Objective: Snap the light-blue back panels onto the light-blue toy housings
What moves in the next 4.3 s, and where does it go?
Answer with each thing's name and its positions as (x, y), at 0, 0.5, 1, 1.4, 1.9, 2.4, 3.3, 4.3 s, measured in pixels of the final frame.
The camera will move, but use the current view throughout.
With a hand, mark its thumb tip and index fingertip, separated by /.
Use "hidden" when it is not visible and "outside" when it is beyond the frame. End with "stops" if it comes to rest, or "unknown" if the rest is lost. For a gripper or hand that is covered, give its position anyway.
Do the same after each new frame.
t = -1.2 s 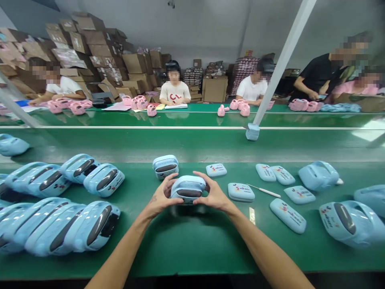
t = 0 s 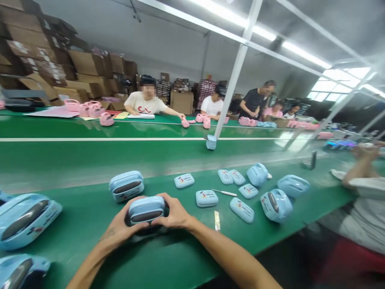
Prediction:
light-blue toy housing with handle: (147, 211) (170, 174) (184, 161) (170, 163) stops
light-blue toy housing with handle: (27, 219) (27, 219) (27, 219) (27, 219) (5, 241) (81, 230) (150, 216) (149, 218)
left hand: (150, 221)/(146, 199) (139, 215)/(137, 205) (141, 232)/(145, 225) (121, 251)/(130, 240) outside outside/(13, 274) (149, 203)/(154, 200) (148, 209)/(151, 202)
right hand: (149, 228)/(152, 202) (170, 179)/(175, 169) (186, 163)/(194, 156) (172, 180)/(172, 168) outside/(15, 210) (68, 232)/(74, 210) (153, 243)/(145, 204) (149, 248)/(146, 203)

